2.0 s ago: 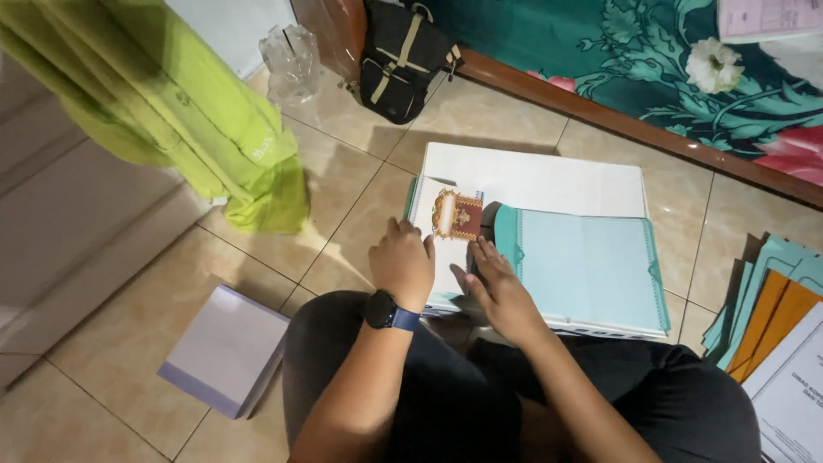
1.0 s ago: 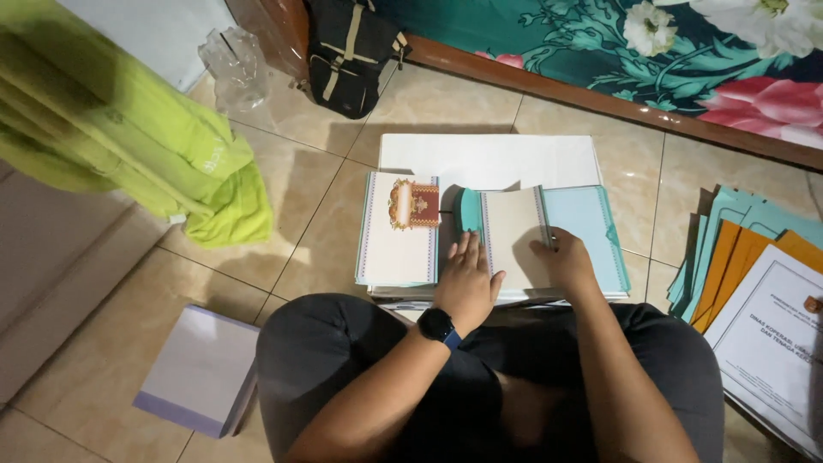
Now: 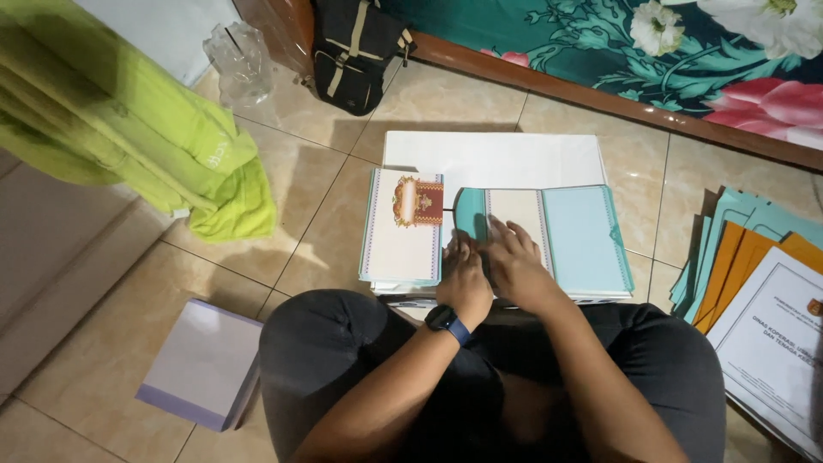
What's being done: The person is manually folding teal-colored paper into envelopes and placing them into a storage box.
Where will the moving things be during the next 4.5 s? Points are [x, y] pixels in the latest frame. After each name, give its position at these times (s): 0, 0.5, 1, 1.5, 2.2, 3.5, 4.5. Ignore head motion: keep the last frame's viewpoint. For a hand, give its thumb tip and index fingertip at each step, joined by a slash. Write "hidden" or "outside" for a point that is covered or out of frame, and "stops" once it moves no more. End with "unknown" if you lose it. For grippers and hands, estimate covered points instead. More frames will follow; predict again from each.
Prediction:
teal and cream folded invitation card: [508, 231] [506, 234] [508, 233] [537, 237] [537, 242] [582, 238] [582, 238]
teal and cream folded invitation card: [403, 228] [403, 228] [403, 228] [403, 228] [403, 228] [404, 225] [520, 234]
left hand: [478, 270]/[474, 248] [474, 277]/[457, 226] [474, 275]/[460, 230] [476, 268]/[477, 242] [477, 271]/[474, 243] [395, 223]/[366, 214] [500, 266]/[485, 256]
right hand: [496, 268]/[480, 248] [480, 261]/[484, 258] [492, 299]/[486, 264] [591, 241]/[631, 232] [532, 255]/[541, 225] [432, 270]/[431, 238] [559, 277]/[573, 248]

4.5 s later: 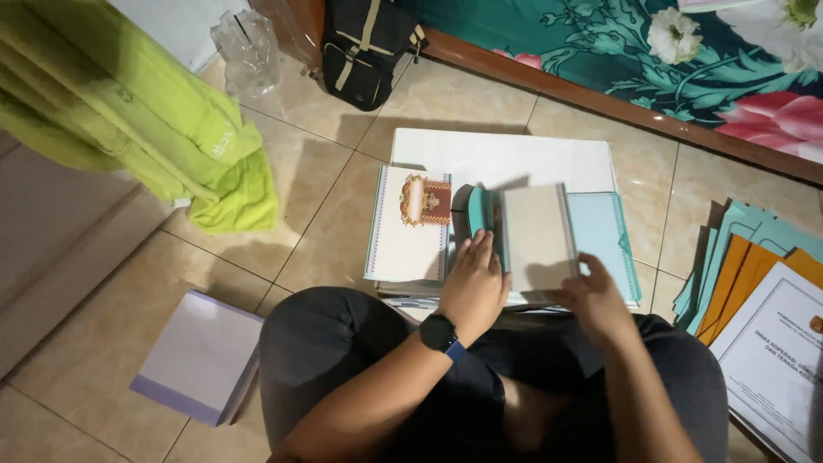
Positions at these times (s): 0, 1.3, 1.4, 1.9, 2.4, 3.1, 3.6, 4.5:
teal and cream folded invitation card: [530, 238] [522, 240] [521, 240] [513, 238] [542, 246] [546, 245] [545, 245] [593, 237]
left hand: [510, 270]/[494, 258] [487, 277]/[487, 245] [486, 276]/[485, 246] [482, 269]/[475, 239] [486, 276]/[493, 249] [489, 274]/[491, 247] [488, 274]/[491, 246] [391, 223]/[378, 224]
right hand: [568, 283]/[583, 254] [553, 284]/[568, 257] [562, 282]/[586, 251] [492, 263]/[485, 247] [598, 258]/[621, 262] [552, 254]/[572, 232] [578, 248]/[612, 231] [437, 282]/[435, 242]

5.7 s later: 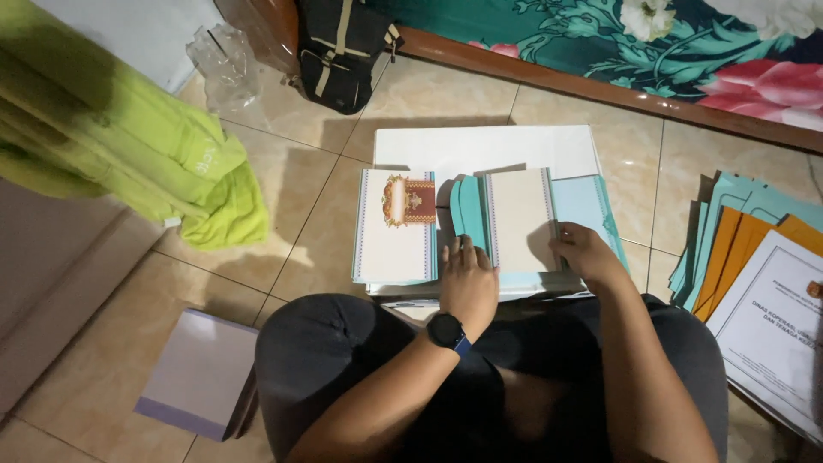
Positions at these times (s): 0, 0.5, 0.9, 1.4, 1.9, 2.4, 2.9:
teal and cream folded invitation card: [512, 223] [505, 227] [498, 227] [520, 228] [534, 233] stops
left hand: [499, 265]/[479, 250] [477, 276]/[475, 241] [473, 274]/[466, 246] [470, 273]/[463, 242] [480, 277]/[482, 243] [486, 273]/[487, 253] [502, 269]/[484, 239]
right hand: [549, 242]/[553, 230] [540, 247]/[553, 232] [479, 255]/[480, 250] [556, 242]/[573, 233] [523, 231]/[536, 204] [521, 246]/[527, 214] [515, 249]/[529, 211]

